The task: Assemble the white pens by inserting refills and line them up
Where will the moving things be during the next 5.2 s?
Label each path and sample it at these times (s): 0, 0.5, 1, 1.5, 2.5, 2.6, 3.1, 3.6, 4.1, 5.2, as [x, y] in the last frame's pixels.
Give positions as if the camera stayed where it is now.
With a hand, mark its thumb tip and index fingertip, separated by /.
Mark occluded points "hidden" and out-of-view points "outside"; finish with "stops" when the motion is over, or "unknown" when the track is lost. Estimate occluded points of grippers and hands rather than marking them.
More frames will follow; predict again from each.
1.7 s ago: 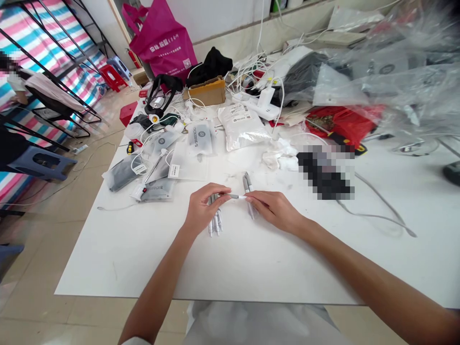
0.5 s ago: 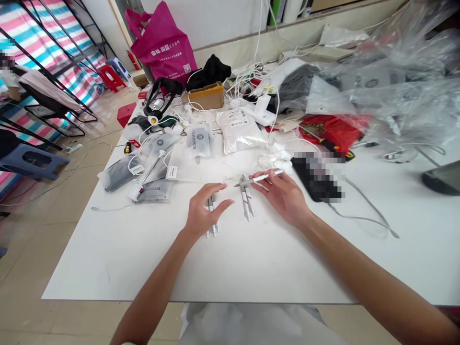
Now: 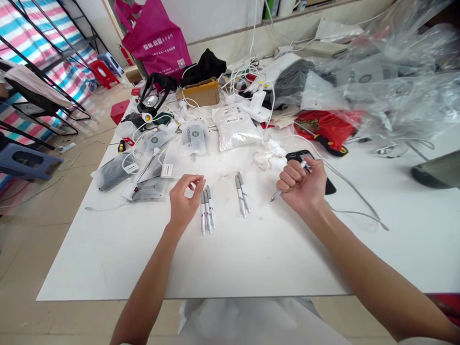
white pen with grey grip: [289, 183] [270, 171] [251, 183] [245, 190] [241, 190] stops
white pen with grey grip: [203, 214] [203, 214] [203, 214] [197, 216] [227, 195] [230, 198] [231, 200] [231, 200] [233, 197] [230, 190]
left hand: [205, 182]/[205, 181] [205, 193]/[198, 198] [203, 197]/[201, 194] [205, 197]/[203, 191] [220, 194]/[219, 190] [221, 195]/[222, 192] [223, 198]/[220, 197] [227, 200]/[224, 194] [220, 192]/[215, 208] [214, 189]/[214, 194]
right hand: [306, 152]/[305, 176] [295, 150]/[279, 164] [250, 185]/[249, 188] [243, 196]/[241, 189] [241, 202]/[234, 195] [242, 202]/[234, 199] [242, 204]/[237, 202] [243, 204]/[235, 198] [244, 199]/[239, 196] [246, 193]/[243, 190]

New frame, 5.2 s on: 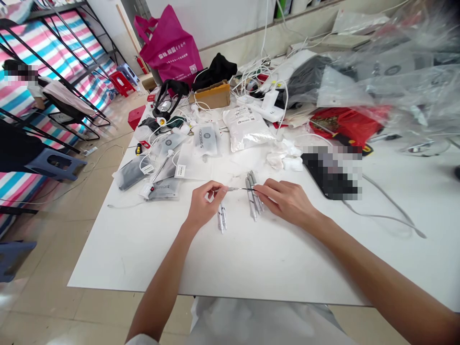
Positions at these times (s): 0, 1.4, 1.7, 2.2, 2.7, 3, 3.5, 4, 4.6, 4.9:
white pen with grey grip: [243, 189] [259, 199] [261, 197] [263, 196] [263, 197] [262, 198] [251, 199] [248, 197] [253, 196] [253, 197]
left hand: [226, 189]/[226, 194] [257, 210]/[259, 210] [255, 207]/[258, 211] [255, 210]/[263, 204] [253, 206]/[258, 209] [254, 207]/[257, 209] [250, 203]/[251, 205] stops
right hand: [259, 193]/[256, 190] [264, 201]/[275, 182] [265, 201]/[279, 181] [270, 198]/[283, 179] [268, 201]/[282, 181] [267, 204]/[283, 183] [280, 177]/[281, 164] [270, 184]/[269, 186] [260, 193]/[261, 194] [260, 194]/[260, 195]

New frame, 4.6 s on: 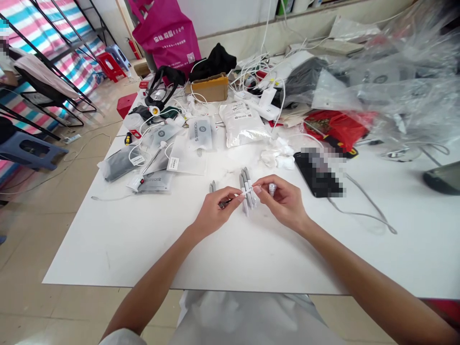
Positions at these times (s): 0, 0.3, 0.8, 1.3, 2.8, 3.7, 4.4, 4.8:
white pen with grey grip: [247, 192] [247, 192] [245, 192] [244, 193] [246, 193] [243, 196] [254, 194] [253, 199]
left hand: [244, 198]/[243, 200] [244, 198]/[242, 200] [242, 198]/[241, 199] [241, 198]/[241, 197] [242, 199]/[242, 199] [244, 200]/[243, 201] [247, 202]/[246, 202] [250, 206]/[248, 206]
right hand: [255, 189]/[255, 189] [254, 189]/[254, 191] [251, 192]/[253, 192] [250, 192]/[253, 193] [254, 188]/[252, 185] [279, 165]/[277, 170] [275, 168]/[271, 176] [262, 181]/[249, 191]

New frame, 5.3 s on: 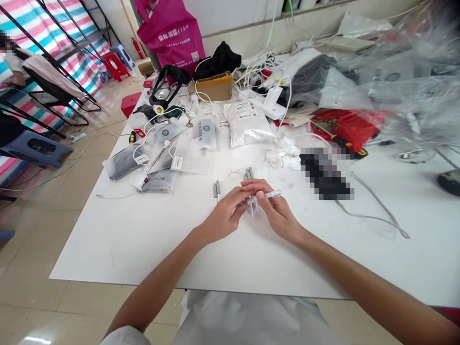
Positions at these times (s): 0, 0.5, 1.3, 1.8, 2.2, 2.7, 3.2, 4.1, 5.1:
white pen with grey grip: [257, 197] [254, 193] [247, 194] [247, 194] [249, 188] [250, 189] [250, 188] [280, 170] [299, 181]
left hand: [249, 206]/[261, 192] [248, 200]/[251, 194] [243, 198]/[245, 193] [242, 198]/[246, 193] [233, 186]/[232, 185] [234, 186]/[232, 177] [234, 185]/[232, 182] [227, 179]/[228, 180] [264, 213]/[267, 195]
right hand: [260, 192]/[243, 190] [255, 188]/[255, 187] [249, 193]/[253, 195] [248, 196]/[250, 201] [253, 192]/[250, 191] [253, 193]/[249, 190] [253, 192]/[249, 191] [282, 163]/[282, 170] [324, 148]/[315, 174]

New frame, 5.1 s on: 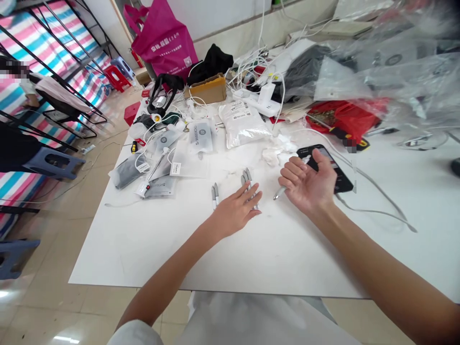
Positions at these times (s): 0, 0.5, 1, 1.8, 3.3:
white pen with grey grip: [291, 180] [263, 171] [246, 191] [248, 196] [247, 199]
white pen with grey grip: [214, 198] [214, 198] [214, 198] [214, 198] [246, 191]
left hand: [261, 214]/[264, 195] [257, 223]/[259, 206] [251, 225]/[253, 210] [232, 213]/[232, 200] [212, 189]/[214, 192]
right hand: [313, 147]/[307, 172] [267, 176]/[258, 171] [251, 207]/[241, 200] [252, 204]/[241, 192] [253, 195]/[247, 193]

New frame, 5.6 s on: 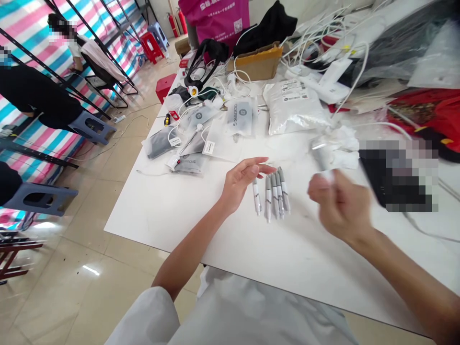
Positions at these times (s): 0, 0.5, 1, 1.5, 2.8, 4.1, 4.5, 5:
white pen with grey grip: [325, 171] [290, 188] [288, 188] [287, 189] [277, 181] [279, 182] [268, 156] [270, 154]
left hand: [259, 167]/[267, 163] [276, 179]/[278, 176] [276, 178]/[276, 177] [281, 183]/[271, 167] [273, 172]/[264, 177] [278, 186]/[281, 185] [268, 174]/[273, 173] [269, 171]/[273, 173]
right hand: [298, 186]/[302, 192] [291, 197]/[293, 206] [288, 196]/[293, 207] [288, 195]/[289, 201] [293, 188]/[288, 183] [291, 184]/[280, 179] [265, 157]/[263, 143] [265, 153]/[261, 138]

